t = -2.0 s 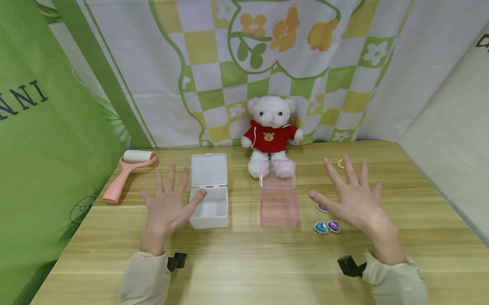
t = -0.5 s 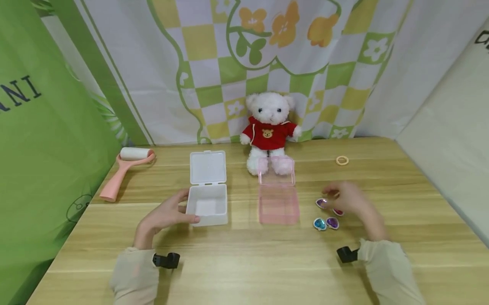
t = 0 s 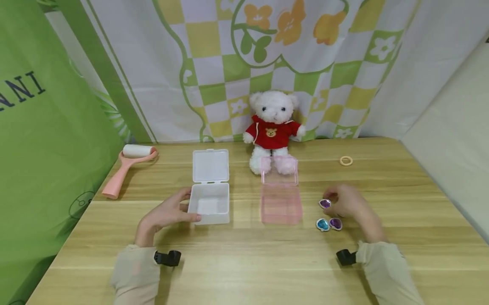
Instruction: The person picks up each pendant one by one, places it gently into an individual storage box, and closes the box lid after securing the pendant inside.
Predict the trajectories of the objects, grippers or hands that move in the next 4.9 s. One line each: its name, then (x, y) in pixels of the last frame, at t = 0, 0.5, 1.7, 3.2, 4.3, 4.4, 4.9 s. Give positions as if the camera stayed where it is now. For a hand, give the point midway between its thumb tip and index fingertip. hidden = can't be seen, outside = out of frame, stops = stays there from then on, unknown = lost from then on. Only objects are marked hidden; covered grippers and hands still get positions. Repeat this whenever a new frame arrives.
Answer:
purple gem pendant: (325, 203) (322, 199) (269, 179) (201, 195) hidden hidden hidden
right hand: (325, 205) (322, 202) (273, 182) (206, 198) (205, 205) stops

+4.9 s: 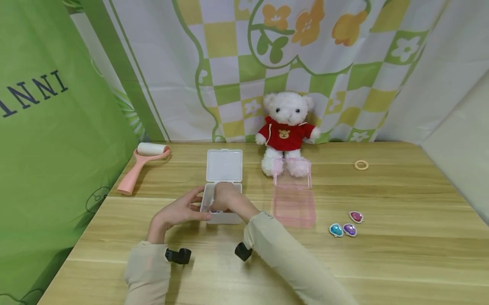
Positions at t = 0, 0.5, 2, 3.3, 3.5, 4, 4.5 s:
right hand: (218, 206) (211, 196) (316, 189) (363, 211) (360, 212) (357, 216) (356, 216)

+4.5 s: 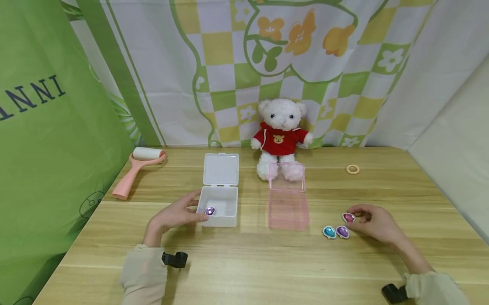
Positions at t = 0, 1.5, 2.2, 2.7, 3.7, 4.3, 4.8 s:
pink gem pendant: (348, 218) (344, 204) (320, 188) (293, 179) (248, 187) (221, 193) (217, 198)
right hand: (348, 218) (343, 205) (320, 189) (295, 183) (250, 191) (224, 196) (220, 202)

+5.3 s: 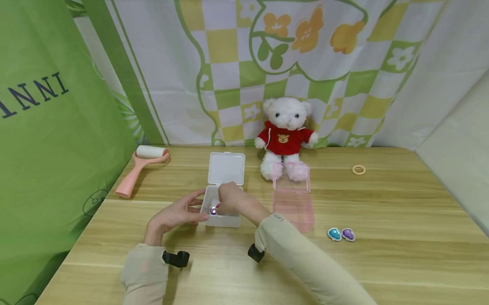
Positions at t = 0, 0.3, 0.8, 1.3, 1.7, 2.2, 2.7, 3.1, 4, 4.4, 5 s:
pink gem pendant: (219, 205) hidden hidden hidden (225, 215) stops
left hand: (212, 202) (213, 202) (213, 203) (213, 202) (212, 199) (210, 183) (269, 184) (286, 198) (284, 206) stops
right hand: (224, 208) (226, 209) (226, 209) (222, 208) (221, 199) (248, 184) (291, 185) (318, 196) (337, 218) (338, 220) (335, 230)

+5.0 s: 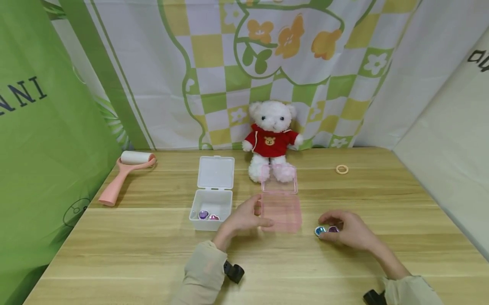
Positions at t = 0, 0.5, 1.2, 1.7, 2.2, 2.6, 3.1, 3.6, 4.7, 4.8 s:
blue gem pendant: (320, 230) (321, 232) (322, 225) (314, 214) (298, 199) (288, 197) (278, 199) hidden (269, 217) (269, 218)
right hand: (321, 228) (322, 232) (321, 227) (315, 215) (300, 201) (291, 198) (281, 202) (276, 210) (276, 217) (276, 217)

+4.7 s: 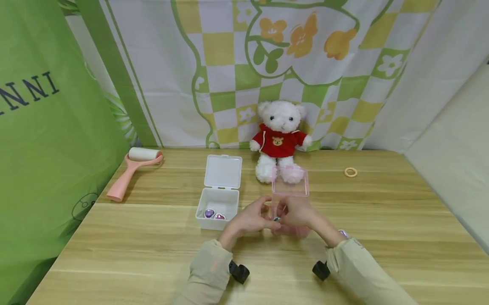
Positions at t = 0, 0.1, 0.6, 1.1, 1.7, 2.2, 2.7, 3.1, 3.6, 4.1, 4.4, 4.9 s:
purple gem pendant: (343, 234) (343, 234) (343, 234) (343, 234) (343, 234) (343, 234) (342, 235) (342, 236) (341, 234) (341, 234) (339, 228) (331, 215)
right hand: (283, 219) (283, 219) (287, 208) (315, 206) (340, 221) (346, 227) (343, 234) (342, 237) (341, 236) (341, 235) (339, 230) (331, 215)

